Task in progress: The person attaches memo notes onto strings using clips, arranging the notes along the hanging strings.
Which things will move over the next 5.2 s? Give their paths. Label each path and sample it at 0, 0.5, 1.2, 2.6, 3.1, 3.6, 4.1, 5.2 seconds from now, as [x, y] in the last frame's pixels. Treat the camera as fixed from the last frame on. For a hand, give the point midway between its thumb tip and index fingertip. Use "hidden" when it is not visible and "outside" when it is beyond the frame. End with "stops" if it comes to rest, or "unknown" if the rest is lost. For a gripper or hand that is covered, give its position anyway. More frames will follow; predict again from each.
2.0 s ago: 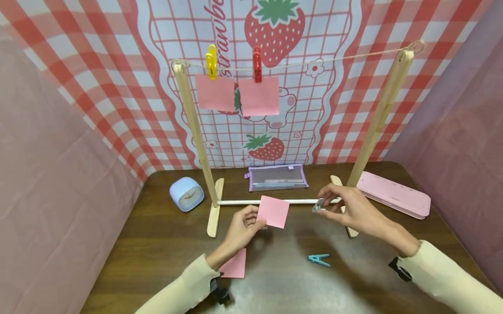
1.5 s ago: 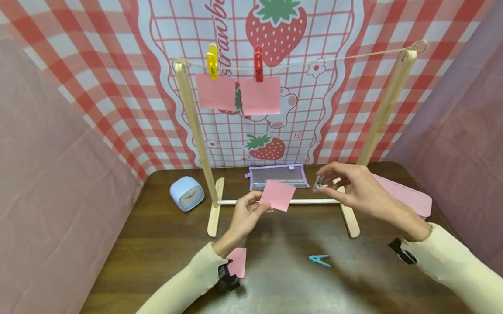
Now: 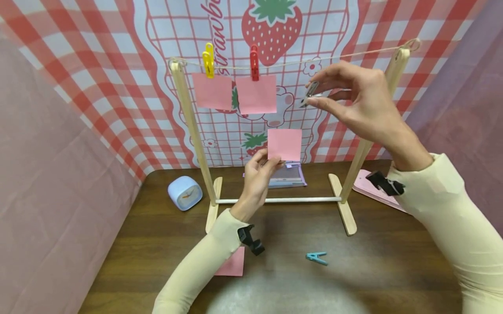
pink memo note: [284, 145] [288, 122] [300, 100] [300, 93] stops
gray clothespin: [310, 93] [308, 63] [302, 46] [301, 61] stops
left hand: [279, 153] [282, 134] [292, 115] [291, 111] [288, 110] [284, 116] [270, 126] [243, 176]
right hand: [311, 94] [309, 57] [298, 35] [294, 54] [296, 51] [311, 47] [323, 73] [333, 150]

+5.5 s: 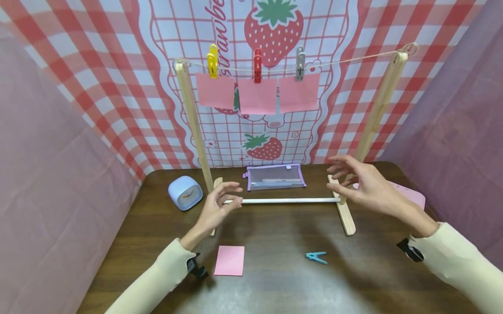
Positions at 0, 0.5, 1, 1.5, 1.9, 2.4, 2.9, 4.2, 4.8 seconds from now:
pink memo note: [229, 261] [229, 261] [229, 261] [233, 253] [235, 253] [236, 254] [237, 249] [251, 232] [267, 218]
blue clothespin: [316, 256] [316, 256] [316, 256] [314, 253] [315, 254] [315, 253] [314, 251] [315, 239] [311, 228]
left hand: [240, 192] [235, 213] [234, 237] [233, 251] [234, 254] [231, 256] [233, 250] [248, 238] [260, 227]
right hand: [326, 174] [321, 211] [312, 240] [312, 252] [317, 257] [319, 257] [318, 255] [315, 239] [312, 230]

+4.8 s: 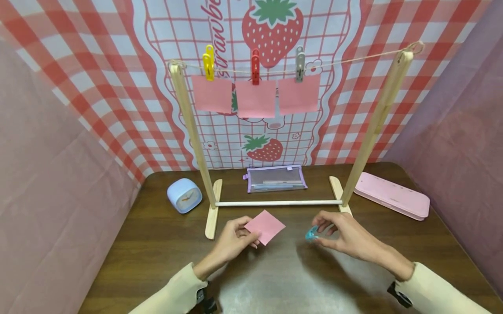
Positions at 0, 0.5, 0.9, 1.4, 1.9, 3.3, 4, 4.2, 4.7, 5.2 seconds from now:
pink memo note: [265, 228] [272, 207] [278, 186] [297, 165] [319, 148] [339, 107] [342, 94] [345, 93] stops
blue clothespin: [312, 234] [316, 210] [317, 199] [322, 168] [337, 128] [353, 49] [350, 59] [353, 59] [356, 59] [357, 57]
left hand: [260, 231] [268, 212] [274, 191] [292, 172] [314, 154] [336, 120] [339, 110] [341, 109] [343, 110] [345, 114]
right hand: [313, 235] [314, 214] [316, 199] [321, 168] [336, 125] [352, 35] [349, 47] [350, 46] stops

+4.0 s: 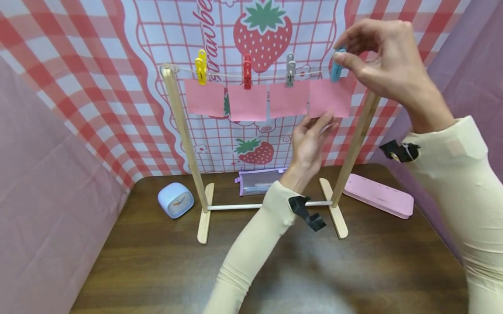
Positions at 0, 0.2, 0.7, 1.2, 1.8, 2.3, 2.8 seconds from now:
left hand: [327, 113] [329, 112] [331, 113] [333, 117] [327, 125] [320, 146] [288, 173]
right hand: [336, 54] [337, 53] [340, 56] [340, 55] [354, 51] [351, 94] [337, 146]

